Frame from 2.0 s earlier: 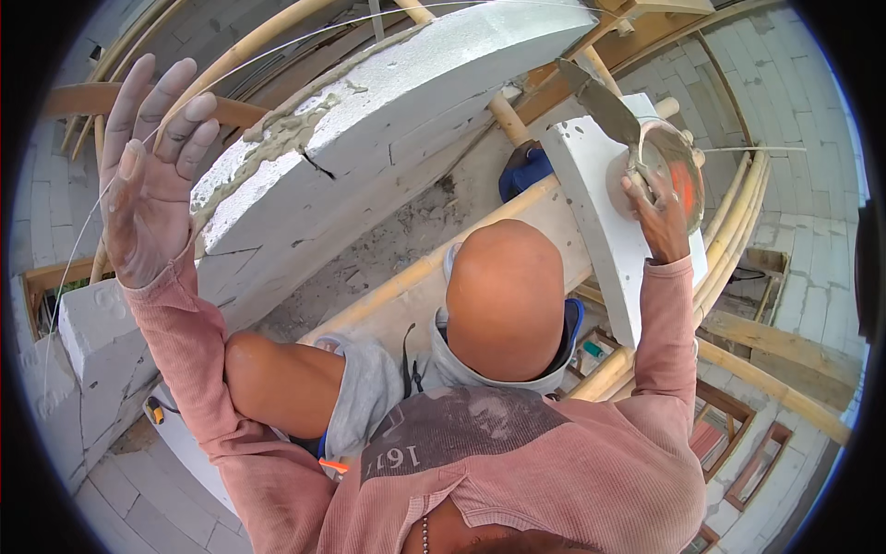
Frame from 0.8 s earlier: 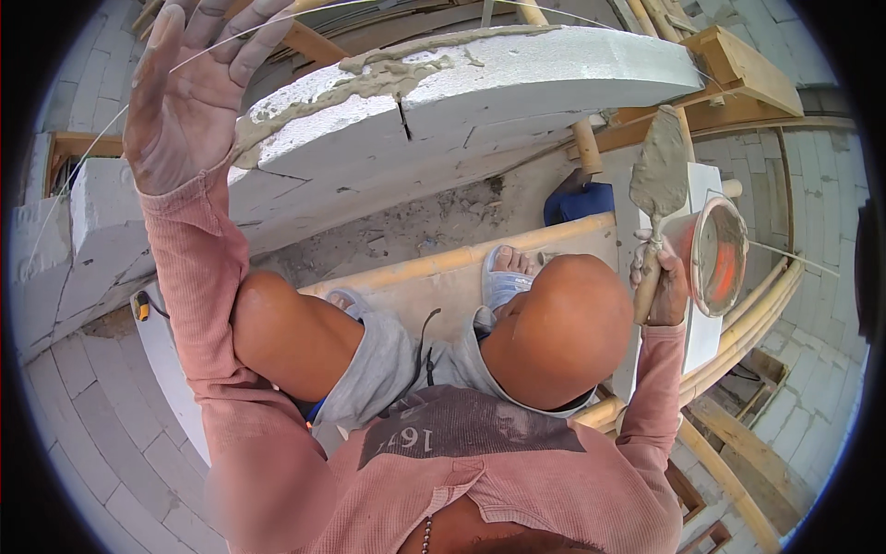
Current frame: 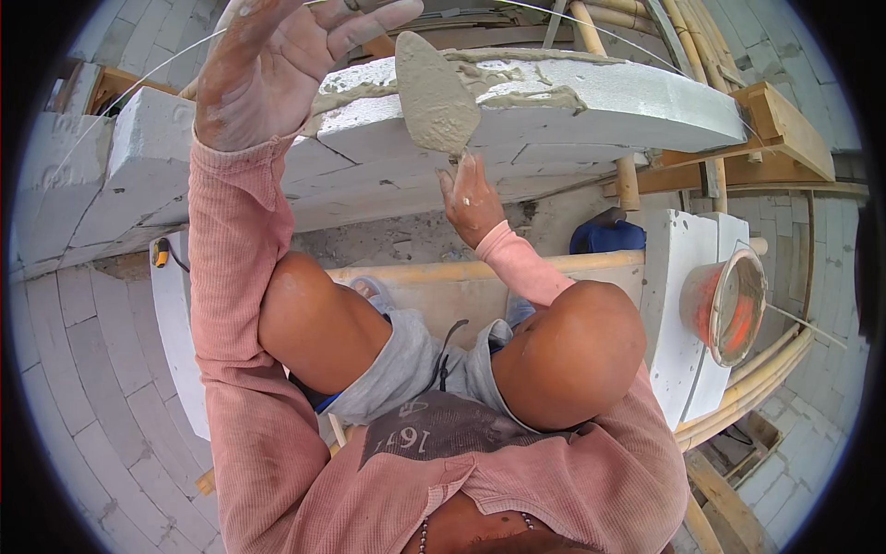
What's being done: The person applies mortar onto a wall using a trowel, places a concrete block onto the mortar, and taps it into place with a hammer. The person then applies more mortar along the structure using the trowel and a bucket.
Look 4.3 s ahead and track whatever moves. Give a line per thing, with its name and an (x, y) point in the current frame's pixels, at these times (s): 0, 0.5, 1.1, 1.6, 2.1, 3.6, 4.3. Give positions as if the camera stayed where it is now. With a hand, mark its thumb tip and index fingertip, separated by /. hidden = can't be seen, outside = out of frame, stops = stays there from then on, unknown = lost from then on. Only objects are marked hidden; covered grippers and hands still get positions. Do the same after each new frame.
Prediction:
wooden-handled trowel: (448, 132) (511, 234) (733, 323) (737, 327) (449, 157) (422, 85) (326, 106)
white guide string: (194, 46) (299, 18) outside outside hidden hidden hidden
left hand: outside (258, 6)/outside (322, 4)/outside outside (125, 71)/outside (110, 103)/(163, 10) (111, 96)/(166, 2)
right hand: (444, 181)/(456, 158) (524, 284)/(527, 259) (732, 333)/(737, 345) (739, 348)/(725, 360) (506, 184)/(481, 201) (437, 136)/(477, 146) (387, 117)/(391, 99)

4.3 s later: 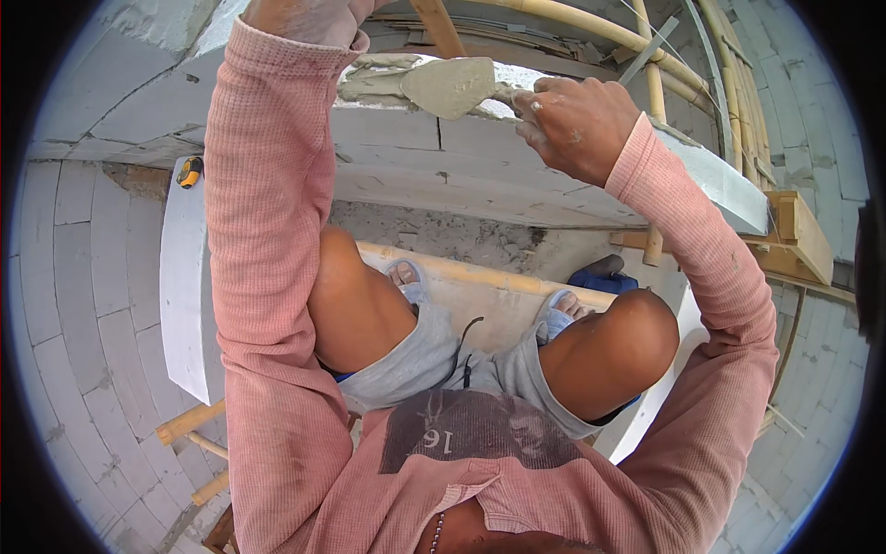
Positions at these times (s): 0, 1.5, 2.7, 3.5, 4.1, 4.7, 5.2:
wooden-handled trowel: (478, 87) (751, 382) (667, 221) (728, 411) (712, 399) (738, 348) (365, 121)
white guide string: hidden (557, 5) (604, 0) outside outside outside outside
right hand: (536, 125)/(540, 111) (733, 402)/(731, 398) (644, 248)/(656, 238) (715, 424)/(709, 426) (714, 416)/(703, 427) (734, 375)/(717, 379) (356, 169)/(347, 173)

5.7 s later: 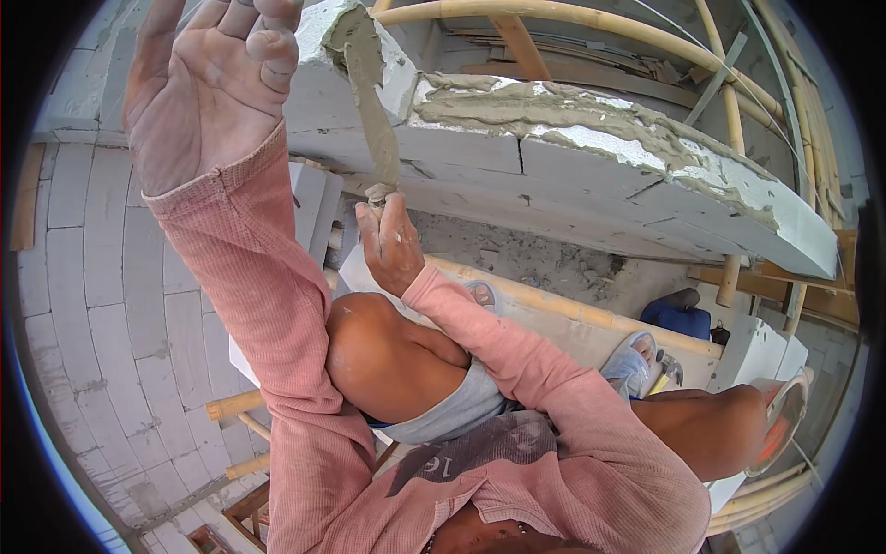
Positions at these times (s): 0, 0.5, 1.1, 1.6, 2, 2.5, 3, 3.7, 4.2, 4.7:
wooden-handled trowel: (382, 155) (377, 220) (351, 81) (318, 174) (388, 268) (727, 420) (756, 449) stops
white guide string: (692, 39) hidden hidden hidden outside (592, 136) hidden hidden hidden hidden
left hand: (165, 19)/outside (165, 1)/outside (140, 17)/outside outside outside (574, 126)/(596, 162) (396, 378)/(385, 362) (373, 486)/(375, 475) (411, 544)/(434, 539) outside
right hand: (359, 209)/(377, 198) (365, 263)/(384, 252) (275, 142)/(315, 127) (307, 229)/(330, 203) (446, 293)/(436, 265) (707, 460)/(718, 446) (743, 491)/(719, 491) (701, 496)/(711, 476) (353, 286)/(348, 261) (298, 183)/(288, 158)

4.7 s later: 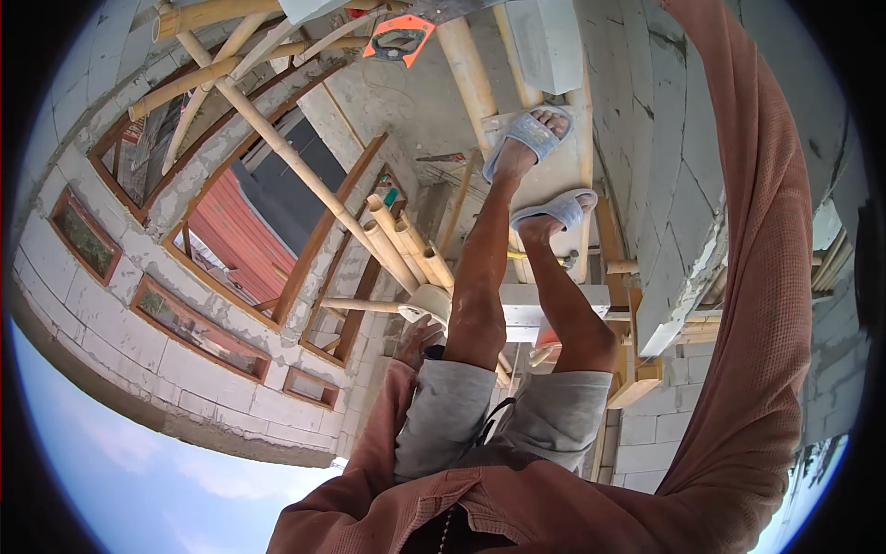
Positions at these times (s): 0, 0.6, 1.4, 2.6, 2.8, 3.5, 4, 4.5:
large white concrete block: (316, 7) (316, 7) (316, 7) (316, 7) (316, 7) outside outside outside
yellow and black tape measure: hidden (580, 211) (452, 286) hidden hidden hidden hidden hidden
left hand: (419, 321)/(425, 315) (407, 296)/(406, 288) (453, 126)/(422, 74) (336, 131)/(340, 127) (331, 80)/(327, 86) outside outside outside

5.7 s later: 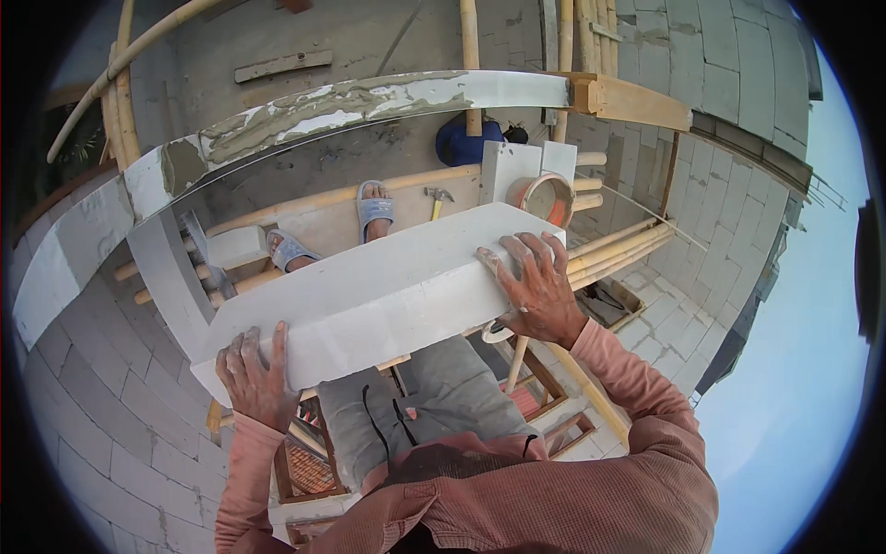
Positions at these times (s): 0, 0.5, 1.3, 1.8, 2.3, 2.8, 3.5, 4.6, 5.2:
large white concrete block: (388, 298) (459, 156) (359, 141) (411, 137) (354, 150) (296, 168) (413, 88) (466, 97) (472, 99)
yellow-handled claw hammer: (438, 206) (438, 206) (438, 206) (438, 206) (438, 206) (438, 206) (431, 213) (499, 133) (519, 156)
left hand: (287, 372)/(275, 325) (313, 255)/(408, 72) (271, 165)/(278, 81) (264, 178)/(249, 98) (249, 185)/(226, 113) (233, 177)/(217, 102) (363, 135)/(397, 48) (347, 129)/(385, 56) (352, 127)/(389, 57)
right hand: (507, 315)/(484, 253) (652, 203)/(681, 134) (471, 99)/(473, 51) unknown

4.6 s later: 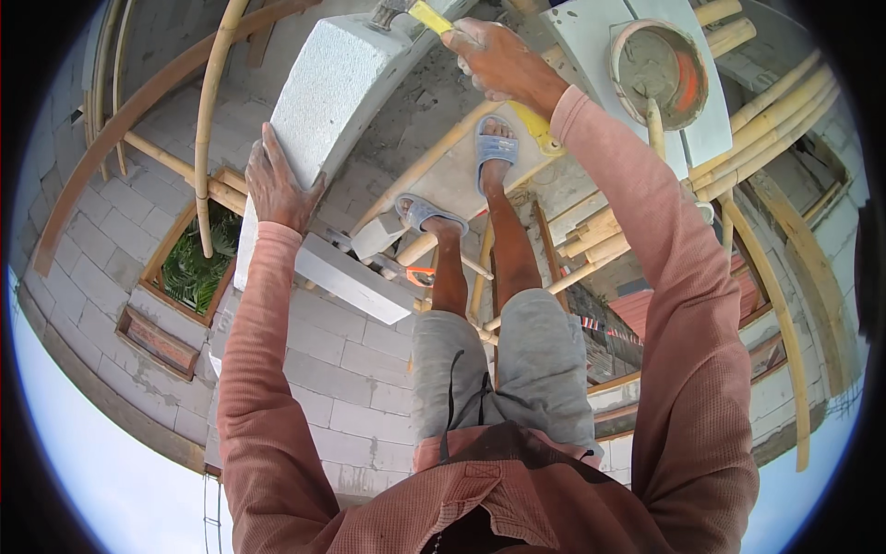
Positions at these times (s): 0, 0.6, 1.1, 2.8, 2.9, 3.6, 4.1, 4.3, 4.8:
large white concrete block: (332, 97) (341, 90) (332, 102) (269, 233) (269, 231) (313, 114) (336, 91) (337, 95) (326, 105)
yellow-handled claw hammer: (464, 48) (501, 68) (486, 57) (269, 242) (269, 239) (591, 2) (437, 26) (387, 94) (537, 108)
left hand: (318, 175)/(264, 125) (322, 168)/(268, 120) (329, 155)/(277, 114) (256, 260)/(293, 221) (256, 257)/(294, 221) (316, 108)/(257, 106) (321, 120)/(278, 110) (297, 121)/(271, 109) (283, 127)/(258, 127)
right hand: (455, 44)/(456, 42) (471, 36)/(469, 43) (451, 41)/(451, 45) (271, 257)/(275, 230) (270, 254)/(276, 227) outside (424, 86)/(436, 52) (405, 132)/(415, 111) (540, 40)/(523, 57)

